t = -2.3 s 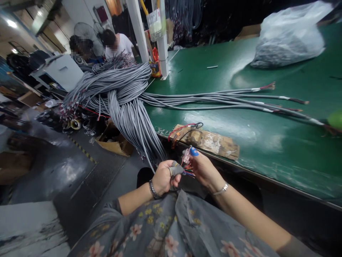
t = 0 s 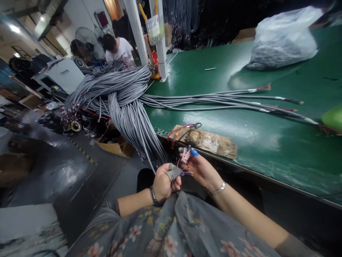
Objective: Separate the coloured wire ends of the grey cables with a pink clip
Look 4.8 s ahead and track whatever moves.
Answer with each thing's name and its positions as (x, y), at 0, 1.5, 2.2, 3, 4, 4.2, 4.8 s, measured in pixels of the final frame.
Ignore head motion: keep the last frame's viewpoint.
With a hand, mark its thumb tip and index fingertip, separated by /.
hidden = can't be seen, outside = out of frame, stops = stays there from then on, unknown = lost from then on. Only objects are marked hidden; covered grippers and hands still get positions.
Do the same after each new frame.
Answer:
grey cable with coloured wire ends: (177, 171) (176, 168) (175, 170) (179, 178) (175, 171) stops
left hand: (181, 168)/(177, 174) (181, 164)/(176, 170) (180, 167)/(175, 175) (193, 179)/(184, 185) (179, 168)/(176, 174) (180, 168)/(176, 175) (183, 169)/(178, 178)
right hand: (190, 148)/(182, 152) (191, 147)/(182, 153) (194, 152)/(181, 160) (180, 171)/(186, 174) (188, 168)/(192, 176) (189, 163)/(188, 170) (181, 168)/(184, 171)

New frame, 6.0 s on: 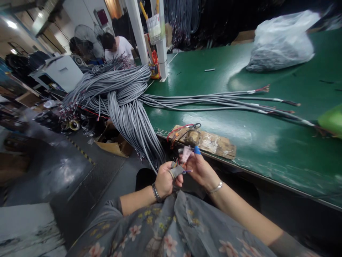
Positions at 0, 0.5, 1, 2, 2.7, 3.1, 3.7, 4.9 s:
left hand: (184, 166)/(180, 173) (181, 163)/(178, 170) (181, 165)/(177, 172) (183, 168)/(180, 173) (182, 170)/(178, 177) (183, 172)/(178, 180) (182, 171)/(178, 177) (179, 167)/(177, 174)
right hand: (192, 145)/(182, 152) (190, 149)/(183, 153) (192, 147)/(183, 152) (183, 168)/(185, 171) (177, 166)/(179, 169) (174, 168)/(178, 172) (174, 167)/(178, 169) (190, 154)/(183, 162)

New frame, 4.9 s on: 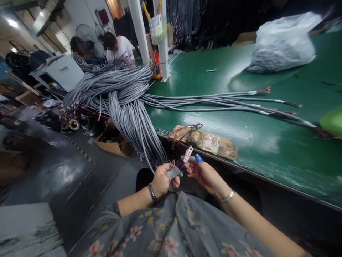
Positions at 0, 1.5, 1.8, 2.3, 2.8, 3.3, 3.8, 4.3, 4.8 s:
left hand: (180, 167)/(178, 174) (185, 164)/(184, 172) (185, 164)/(183, 171) (180, 165)/(180, 172) (186, 165)/(181, 171) (187, 172)/(181, 178) (182, 166)/(178, 174) (182, 168)/(179, 175) (181, 169)/(180, 176)
right hand: (191, 154)/(184, 162) (194, 149)/(186, 157) (190, 146)/(183, 152) (194, 148)/(183, 151) (192, 147)/(184, 151) (182, 167)/(183, 170) (183, 168)/(184, 170) (180, 167)/(183, 169) (180, 167)/(182, 170)

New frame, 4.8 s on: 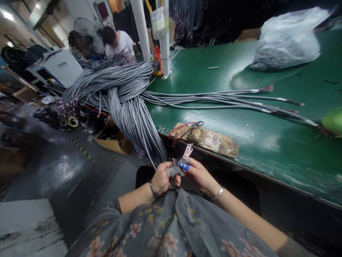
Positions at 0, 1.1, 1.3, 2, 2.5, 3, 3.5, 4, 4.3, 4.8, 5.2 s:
grey cable with coloured wire ends: (175, 167) (177, 163) (177, 163) (177, 163) (173, 165) (176, 164) (176, 164) (171, 162) (174, 176) stops
small bunch of grey cables: (219, 97) (219, 97) (219, 97) (219, 97) (219, 97) (219, 97) (219, 97) (219, 97) (219, 97) (219, 97) (210, 94)
left hand: (181, 167)/(180, 173) (186, 162)/(184, 168) (185, 163)/(183, 169) (185, 161)/(183, 167) (182, 164)/(180, 169) (181, 164)/(180, 170) (181, 167)/(179, 171) (178, 164)/(178, 166) (178, 162)/(177, 157) (164, 127)/(167, 124) (163, 108)/(163, 102)
right hand: (181, 164)/(182, 167) (192, 144)/(185, 150) (194, 144)/(184, 150) (192, 145)/(183, 150) (193, 145)/(183, 150) (192, 145)/(183, 149) (191, 144)/(185, 148) (193, 150)/(187, 155) (201, 159)/(197, 161) (231, 123)/(228, 123) (235, 122)/(230, 123)

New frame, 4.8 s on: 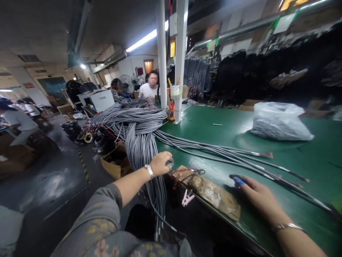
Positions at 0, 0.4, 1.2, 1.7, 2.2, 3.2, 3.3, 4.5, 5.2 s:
small bunch of grey cables: (211, 151) (211, 148) (217, 156) (230, 157) (169, 82) hidden hidden (148, 230) (152, 234)
left hand: (170, 164)/(173, 163) (172, 147)/(173, 142) (186, 159)/(188, 152) (184, 152)/(184, 150) (176, 94)/(168, 99) (153, 189)/(160, 198) (152, 189)/(157, 198) (175, 215)/(163, 218) (173, 228)/(164, 220)
right hand: (233, 179)/(231, 178) (238, 179)/(234, 179) (237, 175)/(230, 176) (243, 171)/(239, 166) (249, 172)/(252, 165) (252, 180)/(249, 175) (255, 183)/(253, 175) (258, 197)/(251, 188) (167, 225)/(164, 225)

